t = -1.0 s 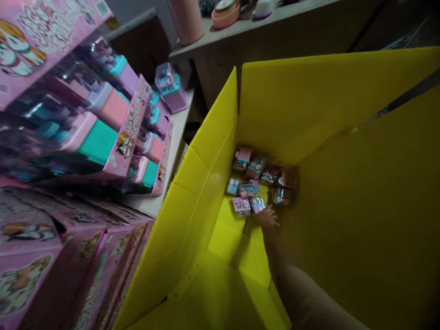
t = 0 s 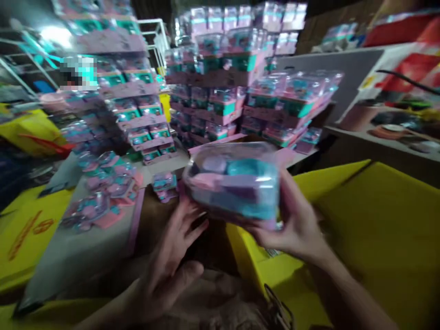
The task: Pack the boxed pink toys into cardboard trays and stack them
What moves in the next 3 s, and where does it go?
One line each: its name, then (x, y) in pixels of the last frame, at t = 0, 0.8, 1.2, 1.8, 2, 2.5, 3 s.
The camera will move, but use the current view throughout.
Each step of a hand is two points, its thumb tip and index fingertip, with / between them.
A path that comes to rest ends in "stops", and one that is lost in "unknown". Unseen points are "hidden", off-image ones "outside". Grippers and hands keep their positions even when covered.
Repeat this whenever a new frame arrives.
pink cardboard tray: (158, 218) (159, 223) (170, 218) (173, 220) (169, 218) (164, 219) (164, 219)
purple toy box with clear lid: hidden (145, 186) (126, 179) (152, 194) stops
left hand: (186, 250)/(190, 206) (124, 203)/(132, 205) (141, 212)/(141, 208) (134, 214)/(138, 210) (134, 213)/(134, 206) (161, 190)/(157, 167) (165, 188)/(166, 169)

